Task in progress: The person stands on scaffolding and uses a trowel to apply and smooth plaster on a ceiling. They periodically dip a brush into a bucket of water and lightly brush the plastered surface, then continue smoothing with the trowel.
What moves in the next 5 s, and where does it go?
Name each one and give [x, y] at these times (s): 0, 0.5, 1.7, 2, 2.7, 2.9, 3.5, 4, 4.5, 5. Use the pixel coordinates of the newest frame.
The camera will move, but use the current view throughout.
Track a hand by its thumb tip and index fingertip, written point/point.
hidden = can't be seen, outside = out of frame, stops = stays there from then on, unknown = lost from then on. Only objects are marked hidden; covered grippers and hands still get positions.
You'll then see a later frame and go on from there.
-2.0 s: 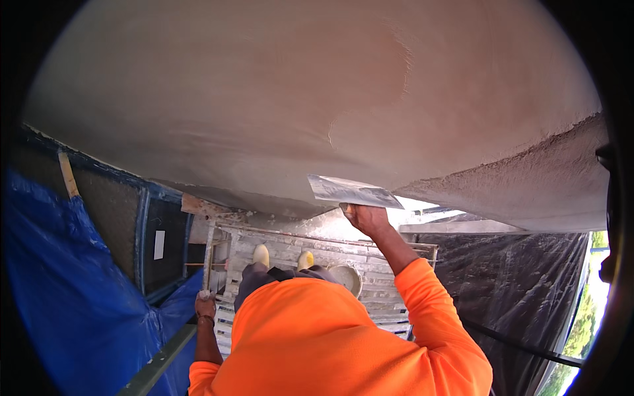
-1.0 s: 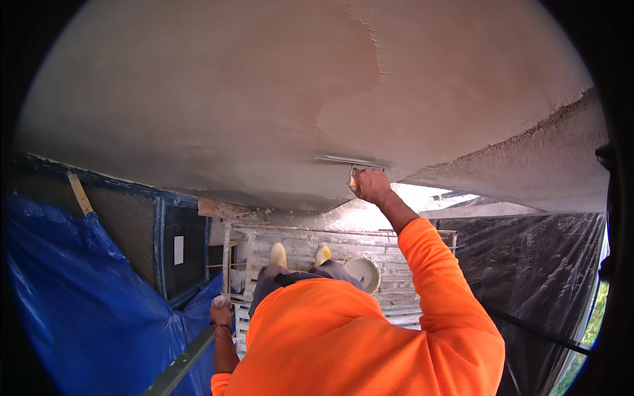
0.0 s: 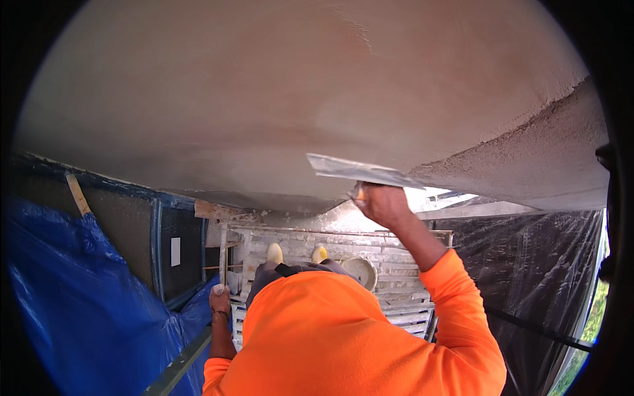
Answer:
steel plastering trowel with yellow handle: [363, 174] [329, 163] [359, 161] [288, 164] [284, 171] [263, 158] [348, 158] [461, 144] [319, 183] [276, 147]
left hand: [226, 286]/[224, 287] [229, 311]/[226, 310] [235, 281]/[230, 281] [235, 290]/[232, 288] [219, 294]/[216, 293] [210, 292]/[207, 291] [213, 290]/[210, 287] [235, 272]/[231, 270] [241, 278]/[236, 277] [232, 303]/[226, 305]
right hand: [351, 193]/[364, 184] [329, 184]/[335, 176] [342, 196]/[356, 181] [280, 190]/[289, 179] [271, 193]/[285, 184] [249, 181]/[261, 175] [327, 175]/[338, 177] [430, 161]/[441, 169] [311, 207]/[325, 193] [268, 173]/[284, 163]

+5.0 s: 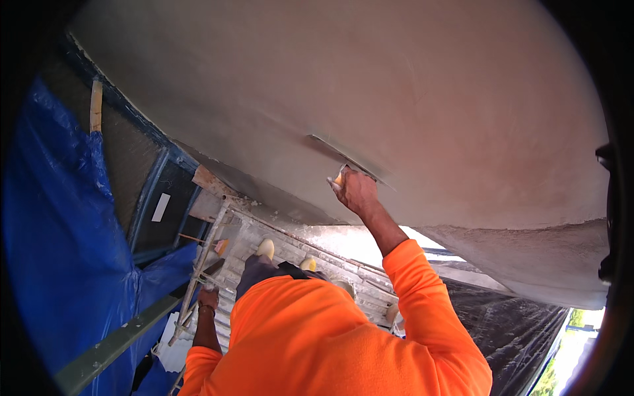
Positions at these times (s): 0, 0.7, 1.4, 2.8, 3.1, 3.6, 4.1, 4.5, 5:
steel plastering trowel with yellow handle: [347, 161] [489, 122] [459, 156] [542, 111] [381, 157] [341, 139] [330, 156] [404, 126] [543, 202]
left hand: [218, 287]/[209, 286] [224, 247]/[219, 249] [222, 263]/[215, 258] [224, 247]/[219, 244] [222, 257]/[217, 253] [214, 276]/[208, 274] [209, 254]/[207, 252] [211, 242]/[208, 239] [232, 233]/[227, 231]
right hand: [330, 181]/[345, 178] [439, 151]/[451, 162] [416, 187]/[429, 192] [480, 120]/[482, 140] [348, 180]/[368, 181] [315, 161]/[336, 161] [309, 175]/[326, 172] [368, 150]/[383, 155] [521, 203]/[512, 209]

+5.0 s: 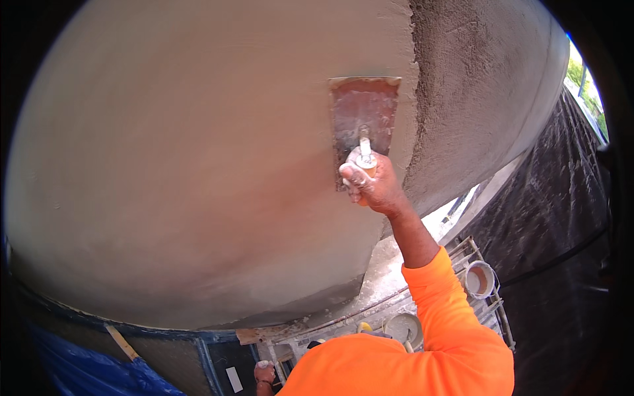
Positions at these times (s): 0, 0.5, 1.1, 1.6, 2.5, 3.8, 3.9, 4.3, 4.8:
steel plastering trowel with yellow handle: [364, 129] [411, 253] [377, 288] [409, 296] [406, 296] [342, 248] [342, 244] [351, 218] [304, 208]
left hand: [272, 361]/[268, 362] [274, 372]/[270, 371] [345, 262]/[350, 232] [356, 241]/[363, 212] [366, 238]/[361, 211] [230, 385]/[227, 389] [226, 383]/[223, 387] [226, 365]/[222, 368] [235, 355]/[231, 357]
right hand: [341, 168]/[351, 176] [405, 268]/[414, 268] [374, 297]/[378, 298] [402, 307]/[406, 308] [402, 304]/[409, 306] [348, 248]/[346, 253] [348, 243]/[345, 249] [351, 217]/[349, 226] [313, 226]/[317, 234]

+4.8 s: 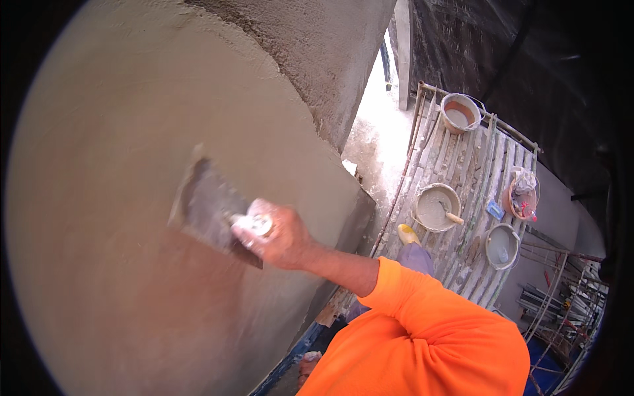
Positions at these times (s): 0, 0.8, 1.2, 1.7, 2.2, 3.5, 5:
steel plastering trowel with yellow handle: [220, 213] [309, 188] [265, 147] [179, 132] [206, 103] [51, 212] [66, 376]
left hand: [324, 354]/[323, 358] [329, 356]/[326, 360] [328, 353]/[326, 357] [322, 333]/[323, 337] [328, 324]/[327, 328] [328, 317]/[327, 320] [323, 301]/[322, 305]
right hand: [244, 221]/[258, 221] [310, 186]/[315, 194] [263, 150]/[271, 158] [198, 155]/[215, 152] [211, 123]/[227, 124] [63, 218]/[76, 201] [78, 372]/[72, 367]

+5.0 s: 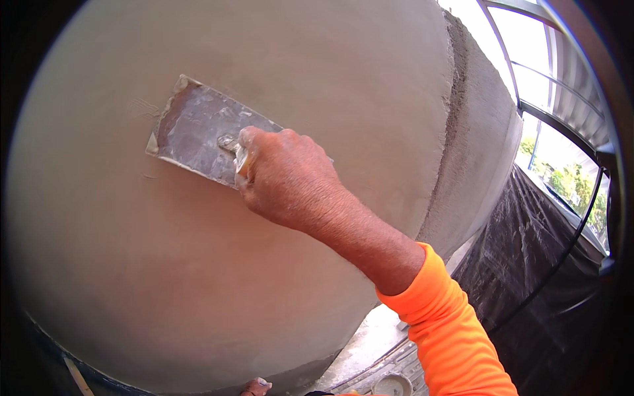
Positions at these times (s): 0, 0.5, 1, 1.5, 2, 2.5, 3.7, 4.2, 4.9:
steel plastering trowel with yellow handle: [223, 139] [204, 169] [172, 203] [207, 171] [322, 84] [173, 165] [312, 372] [341, 377] outside
left hand: [271, 386]/[265, 389] outside outside outside outside outside outside outside outside
right hand: [254, 171]/[264, 166] [243, 201]/[256, 190] [194, 221]/[197, 210] [235, 193]/[238, 182] [320, 87]/[336, 91] [212, 184]/[213, 174] [325, 381]/[330, 381] [349, 390]/[354, 384] outside

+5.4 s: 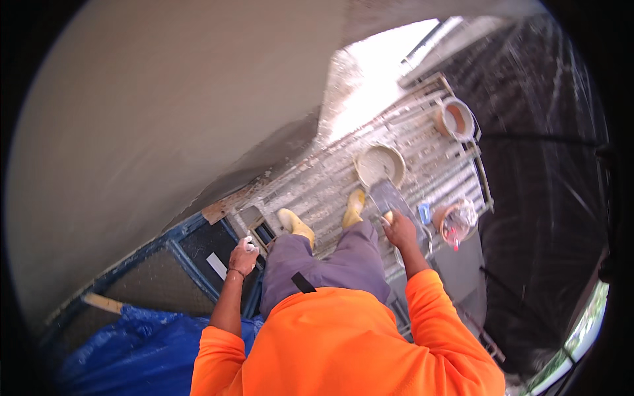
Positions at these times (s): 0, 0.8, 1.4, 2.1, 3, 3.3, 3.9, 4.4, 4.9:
steel plastering trowel with yellow handle: [393, 206] [351, 191] [351, 196] [347, 179] [407, 200] [403, 203] [408, 194] [412, 191] [413, 187]
wooden-handled paintbrush: hidden [413, 227] [413, 227] [410, 234] [406, 218] [422, 209] [409, 241] [416, 238] [409, 221]
left hand: [260, 248]/[253, 239] [341, 181]/[345, 187] [347, 188]/[352, 193] [344, 172]/[346, 176] [409, 194]/[408, 199] [404, 198]/[403, 203] [409, 188]/[411, 190] [402, 193]/[410, 189] [405, 189]/[406, 186]
right hand: [382, 219]/[393, 214] [387, 228]/[386, 222] [394, 242]/[393, 246] [407, 239]/[404, 243] [395, 232]/[402, 229] [413, 219]/[416, 220] [400, 247]/[402, 249] [403, 245]/[408, 246] [398, 232]/[405, 230]

